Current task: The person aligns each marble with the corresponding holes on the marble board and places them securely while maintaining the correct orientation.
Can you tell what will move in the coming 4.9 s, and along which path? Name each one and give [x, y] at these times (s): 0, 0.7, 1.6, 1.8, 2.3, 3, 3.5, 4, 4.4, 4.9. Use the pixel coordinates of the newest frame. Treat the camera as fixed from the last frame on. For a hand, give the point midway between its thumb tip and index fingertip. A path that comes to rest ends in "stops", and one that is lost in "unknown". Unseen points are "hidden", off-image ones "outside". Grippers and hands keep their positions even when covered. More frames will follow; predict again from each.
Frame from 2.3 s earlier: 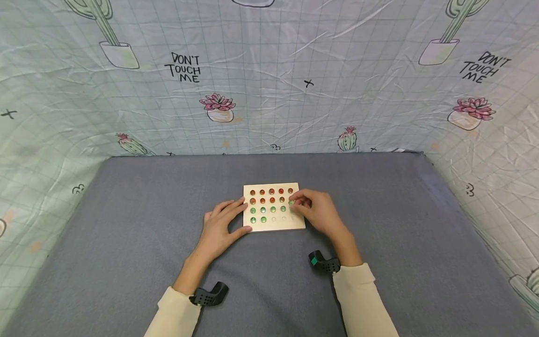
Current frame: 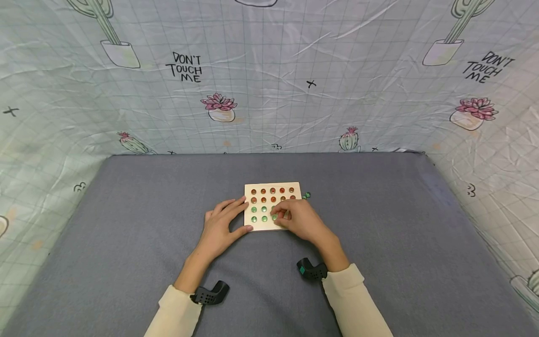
right hand: [272, 219] [274, 218] [300, 199] [303, 198] [303, 200] [303, 202] stops

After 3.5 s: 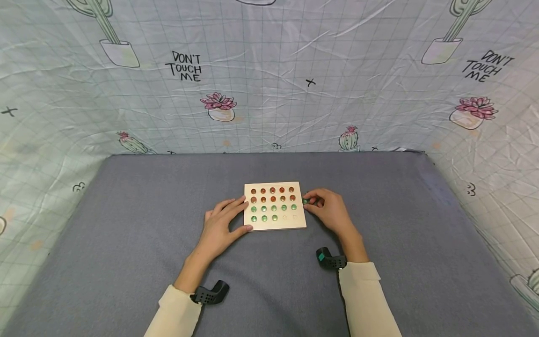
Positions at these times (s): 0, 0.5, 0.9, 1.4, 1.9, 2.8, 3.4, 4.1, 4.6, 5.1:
green glass marble: [307, 201] [306, 203] [306, 205] [306, 204] [306, 199] [298, 202] [293, 211] [286, 217] stops
right hand: [303, 203] [304, 204] [305, 204] [304, 205] [305, 200] [295, 203] [291, 212] [284, 219] stops

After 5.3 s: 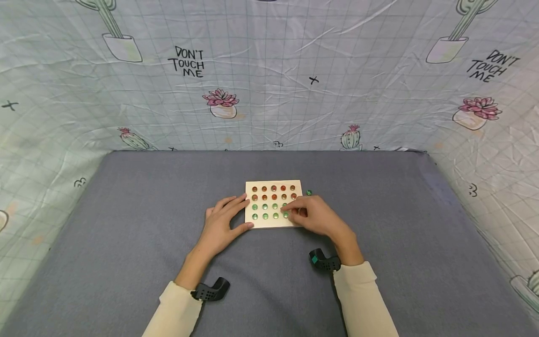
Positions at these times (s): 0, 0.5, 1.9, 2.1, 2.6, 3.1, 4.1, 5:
right hand: [284, 214] [294, 201] [307, 193] [307, 193] [308, 195] stops

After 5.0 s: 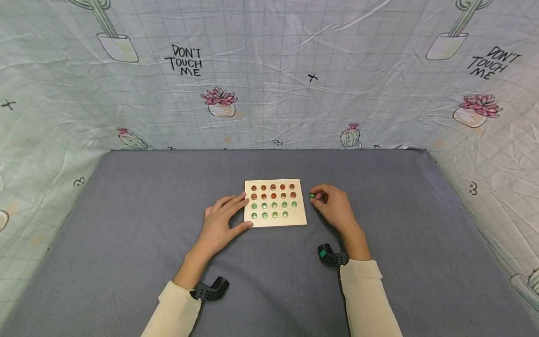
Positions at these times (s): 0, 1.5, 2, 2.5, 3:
green glass marble: [312, 196] [304, 200] [299, 209] [296, 213] [295, 212]
right hand: [309, 197] [302, 203] [296, 212] [293, 216] [293, 216]

